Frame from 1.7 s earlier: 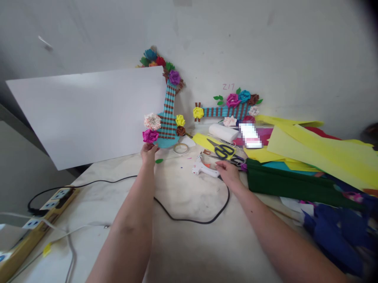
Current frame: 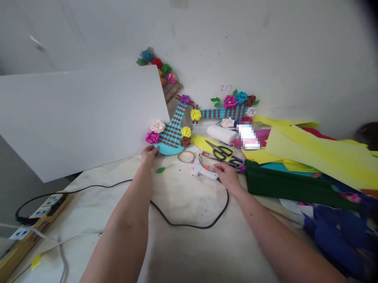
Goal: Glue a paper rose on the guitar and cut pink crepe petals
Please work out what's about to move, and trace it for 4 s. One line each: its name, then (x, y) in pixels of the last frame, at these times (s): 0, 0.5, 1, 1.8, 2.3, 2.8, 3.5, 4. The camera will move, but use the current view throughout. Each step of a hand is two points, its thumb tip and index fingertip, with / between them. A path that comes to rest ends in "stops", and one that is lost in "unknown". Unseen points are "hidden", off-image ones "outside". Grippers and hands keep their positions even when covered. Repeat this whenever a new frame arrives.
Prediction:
white hot glue gun: (203, 171) (203, 171) (202, 171) (191, 169) (152, 171) (143, 176) (130, 183) (132, 186)
left hand: (160, 146)/(155, 147) (158, 145)/(155, 148) (155, 156)/(152, 159) (204, 174)/(204, 185) (159, 175)/(164, 178) unknown
right hand: (215, 168)/(213, 166) (216, 168)/(213, 165) (208, 178)/(210, 170) (201, 177)/(201, 175) (193, 186)/(192, 175) (199, 186)/(197, 180) (202, 185)/(200, 181) (207, 179)/(204, 174)

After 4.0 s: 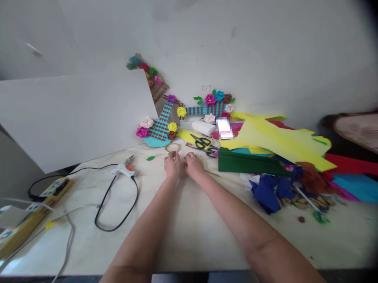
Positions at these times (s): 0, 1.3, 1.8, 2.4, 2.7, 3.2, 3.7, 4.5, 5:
dark green crepe paper: (248, 163) (239, 163) (242, 166) (249, 159) (252, 153) (251, 164) (252, 164) stops
left hand: (176, 154)/(175, 153) (212, 174)/(211, 176) (217, 174)/(217, 176) (220, 175)/(218, 174) (223, 173)/(220, 173) (225, 172)/(223, 165) (221, 172)/(222, 164) (219, 163)/(216, 150) (218, 158)/(219, 154)
right hand: (186, 163)/(185, 160) (247, 163)/(238, 159) (246, 166)/(237, 156) (247, 154)/(240, 153) (239, 156)/(240, 148) (233, 155)/(236, 154) (226, 158)/(222, 156) stops

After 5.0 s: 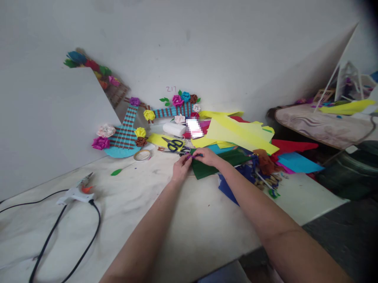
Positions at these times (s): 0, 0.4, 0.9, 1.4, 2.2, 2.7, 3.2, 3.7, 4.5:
small purple crepe paper: (190, 156) (187, 155) (172, 156) (181, 156) (178, 162) (189, 155) (198, 161) (201, 157) (194, 162)
bright yellow crepe paper strip: (207, 142) (207, 142) (207, 142) (207, 142) (207, 142) (207, 142) (207, 142) (207, 138) (214, 137)
left hand: (190, 159)/(191, 155) (181, 153)/(182, 157) (161, 155)/(161, 159) (180, 159)/(179, 162) (169, 158)/(170, 165) (181, 154)/(181, 163) (192, 161)/(188, 155) (209, 160)/(201, 151) (215, 162)/(208, 151)
right hand: (195, 158)/(192, 157) (199, 163)/(195, 156) (189, 158)/(182, 150) (185, 150)/(186, 153) (182, 154)/(182, 156) (194, 147)/(196, 152) (202, 147)/(204, 149) (213, 137)/(212, 134) (244, 136)/(245, 134)

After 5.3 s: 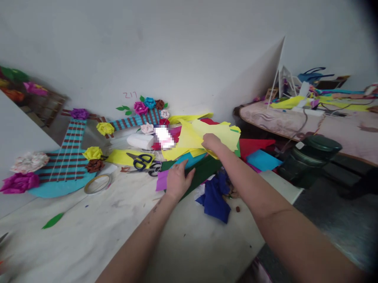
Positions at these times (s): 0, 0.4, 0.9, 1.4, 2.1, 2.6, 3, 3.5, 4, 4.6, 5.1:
pink crepe paper: (253, 167) (253, 167) hidden hidden (236, 166) (237, 155) (232, 143) (209, 156) (194, 135) (189, 157) (171, 166)
light blue crepe paper: (264, 160) (264, 160) (264, 160) (252, 164) (245, 161) (237, 149) (244, 158) (257, 175) stops
brown crepe paper: (234, 167) (234, 167) (234, 167) (234, 167) (234, 167) (234, 167) (224, 167) (215, 174) (206, 171) (211, 173) (212, 176)
left hand: (193, 170)/(188, 160) (204, 167)/(202, 152) (204, 171)/(203, 160) (206, 178)/(207, 164) (229, 177)/(218, 152) (224, 156)/(224, 149) (209, 145)/(209, 146) (192, 155)/(194, 156) (193, 166)/(190, 167) (212, 176)/(211, 179) (183, 157)/(186, 162)
right hand: (204, 145)/(204, 141) (205, 146)/(204, 148) (236, 143)/(238, 141) (244, 151)/(247, 149) (236, 145)/(231, 146) (233, 143)/(230, 144) unknown

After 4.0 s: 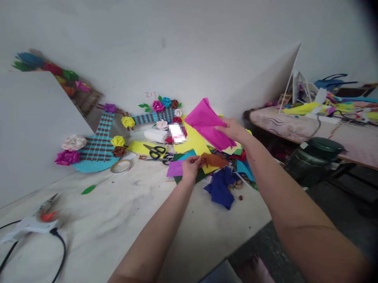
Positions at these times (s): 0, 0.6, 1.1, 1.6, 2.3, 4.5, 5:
pale yellow paper sheet: (233, 147) (233, 147) (233, 147) (233, 147) (233, 147) (233, 147) (217, 135)
bright yellow crepe paper strip: (194, 142) (194, 142) (194, 142) (194, 142) (196, 138) hidden (211, 160)
pink crepe paper: (208, 124) (203, 144) (193, 145) (219, 160) (235, 164) stops
left hand: (202, 157)/(199, 158) (219, 166)/(217, 169) (194, 147)/(196, 153) (190, 156)/(188, 154) (208, 169)/(200, 159) (192, 164)/(190, 159) (197, 166)/(196, 159)
right hand: (215, 128)/(216, 130) (204, 137)/(207, 139) (196, 140)/(198, 143) (220, 152)/(219, 154) (204, 149)/(206, 148) unknown

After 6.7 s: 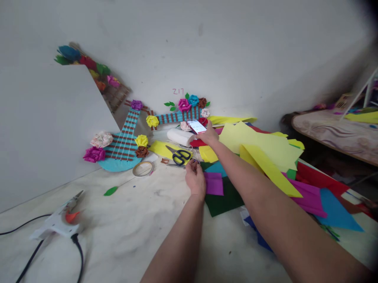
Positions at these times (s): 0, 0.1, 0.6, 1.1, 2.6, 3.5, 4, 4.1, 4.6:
smartphone: (197, 127) (192, 127) (179, 133) (179, 132) (182, 133) stops
red crepe paper piece: (197, 143) (197, 143) (197, 143) (197, 143) (197, 143) (203, 144) (202, 143) (203, 142) (210, 110)
left hand: (198, 165)/(193, 160) (198, 165)/(193, 160) (198, 166)/(194, 161) (200, 166)/(196, 161) (189, 160)/(193, 157) (185, 159)/(194, 157) stops
right hand: (195, 137)/(209, 120) (192, 138)/(203, 120) (185, 140)/(188, 122) (185, 139)/(185, 123) (216, 147)/(210, 136) (211, 143)/(209, 142) (211, 143)/(207, 142) (212, 141)/(208, 140) (215, 117)/(215, 113)

